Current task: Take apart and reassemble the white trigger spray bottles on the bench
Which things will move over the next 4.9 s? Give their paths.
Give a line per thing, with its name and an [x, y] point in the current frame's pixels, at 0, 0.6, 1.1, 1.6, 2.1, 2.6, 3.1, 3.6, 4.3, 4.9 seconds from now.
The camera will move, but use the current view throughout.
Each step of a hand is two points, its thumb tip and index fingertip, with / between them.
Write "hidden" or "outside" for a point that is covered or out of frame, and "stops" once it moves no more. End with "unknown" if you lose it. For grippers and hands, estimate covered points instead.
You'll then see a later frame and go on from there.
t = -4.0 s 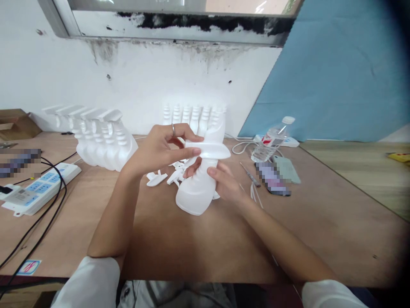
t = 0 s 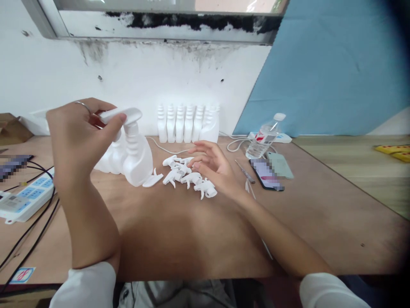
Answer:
white trigger spray bottle: [158, 167] [132, 151] [136, 151] stops
white trigger sprayer head: [152, 180] [152, 180] [152, 180] [158, 178] [157, 167] [188, 199] [185, 203] [188, 204] [188, 202] [191, 203]
small white ring gasket: hidden hidden hidden hidden [211, 178] [195, 189] hidden hidden hidden hidden
right hand: [194, 164]/[196, 144] [193, 165]/[193, 148] [198, 162]/[199, 145] [216, 178]/[205, 177] [212, 180]/[207, 176] [199, 194]/[199, 190] [195, 205]/[187, 202] [192, 204]/[186, 202] [194, 203]/[187, 204] [225, 170]/[223, 172]

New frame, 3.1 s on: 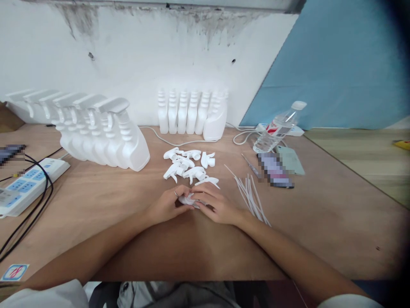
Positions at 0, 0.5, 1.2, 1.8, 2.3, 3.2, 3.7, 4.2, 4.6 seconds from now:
white trigger sprayer head: [187, 200] [191, 202] [191, 200] [194, 201] [195, 201] [205, 199] stops
bunch of thin dip tubes: [250, 195] [250, 195] [250, 195] [250, 195] [260, 212] [239, 178] [241, 177] [235, 172] [235, 172]
left hand: [193, 207]/[189, 199] [190, 207]/[193, 200] [187, 206]/[192, 204] [190, 205]/[192, 199] [190, 206]/[193, 199] [201, 204]/[203, 196] stops
right hand: [199, 204]/[190, 201] [196, 202]/[189, 200] [198, 201]/[190, 202] [234, 166]/[230, 168] [243, 200]/[249, 198] [228, 163]/[236, 169] [230, 165]/[234, 169] [241, 155]/[239, 160] [233, 153]/[234, 149]

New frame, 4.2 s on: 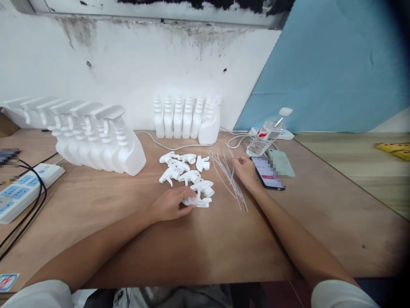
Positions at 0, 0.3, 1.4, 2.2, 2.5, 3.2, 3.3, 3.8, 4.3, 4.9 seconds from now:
white plastic bottle body: [209, 124] [209, 124] [209, 124] [209, 124] [209, 124] [209, 124] [209, 124] [209, 124] [211, 126] [185, 137]
white trigger sprayer head: [198, 201] [198, 201] [197, 201] [197, 201] [196, 200] [197, 202] [196, 202] [222, 168] [265, 155] [278, 154]
thin translucent dip tube: hidden [224, 156] [210, 158] [207, 166] [206, 160] [186, 172] [186, 167] [211, 149] [261, 139] [252, 137]
left hand: [194, 206]/[196, 199] [194, 206]/[195, 199] [194, 207]/[197, 195] [194, 206]/[197, 194] [194, 205]/[197, 192] [194, 207]/[198, 197] [194, 206]/[197, 196] [211, 165]/[211, 157] [208, 135]/[202, 131] [174, 140]/[173, 130]
right hand: [233, 159]/[232, 164] [225, 157]/[226, 153] [207, 175]/[202, 172] [199, 188]/[196, 191] [197, 188]/[196, 191] [192, 192]/[194, 198] [193, 191]/[194, 197] [225, 175]/[229, 172] [272, 156]/[270, 154] [283, 154]/[282, 152]

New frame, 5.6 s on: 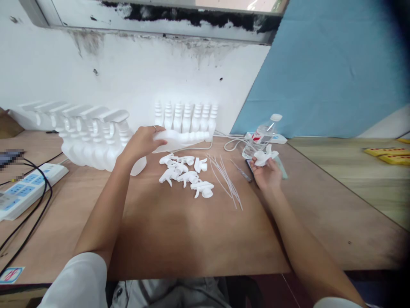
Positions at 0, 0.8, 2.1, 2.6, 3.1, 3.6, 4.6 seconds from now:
white plastic bottle body: [176, 139] [220, 180] [188, 189] [186, 188] stops
white trigger sprayer head: [265, 157] [274, 130] [195, 154] [191, 152] stops
left hand: [166, 141]/[167, 133] [198, 191]/[193, 180] [193, 154]/[183, 149] [193, 155]/[179, 149] [190, 155]/[176, 150] stops
right hand: [269, 157]/[268, 156] [279, 136]/[270, 135] [191, 175]/[180, 173] [186, 170]/[178, 169] [185, 171]/[176, 167] [186, 170]/[178, 170] [192, 169]/[179, 168]

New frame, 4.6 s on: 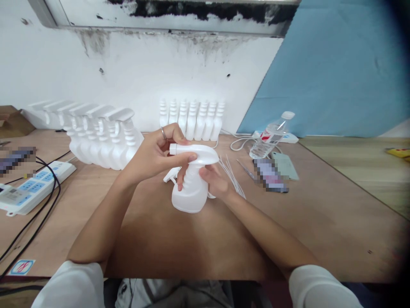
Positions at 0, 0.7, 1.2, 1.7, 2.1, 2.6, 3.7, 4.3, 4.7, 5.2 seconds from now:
white plastic bottle body: [192, 187] [194, 190] [196, 189] [194, 191] [187, 191] [141, 152] [149, 152] stops
white trigger sprayer head: [197, 154] [200, 155] [204, 154] [201, 156] [188, 156] [125, 115] [138, 117] stops
white trigger sprayer head: hidden hidden hidden hidden hidden [208, 189] [208, 189] [212, 190] [196, 195] [196, 193]
left hand: [197, 158]/[180, 151] [195, 154]/[190, 149] unknown
right hand: [198, 169]/[185, 168] [187, 177]/[181, 170] [190, 177]/[185, 170] [187, 180]/[172, 162] [186, 197]/[171, 177] [194, 161]/[187, 149] [212, 173]/[210, 177] [209, 191]/[206, 187] [210, 189]/[207, 189] [208, 185]/[206, 185]

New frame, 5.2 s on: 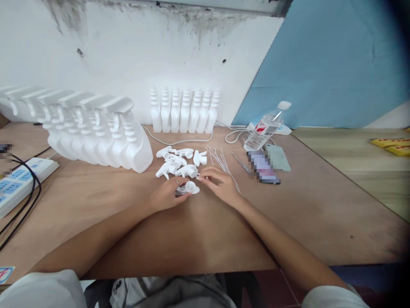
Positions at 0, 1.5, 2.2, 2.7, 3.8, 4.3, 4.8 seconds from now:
bunch of thin dip tubes: [222, 166] [222, 166] [228, 176] stops
thin translucent dip tube: hidden hidden hidden [234, 162] [223, 163] [214, 156] [183, 180]
right hand: [202, 179]/[199, 180] [217, 167]/[211, 165] [226, 167]/[228, 170] [233, 155]/[232, 158] [219, 170]/[221, 164] [196, 183]/[195, 184] [192, 186]/[195, 193]

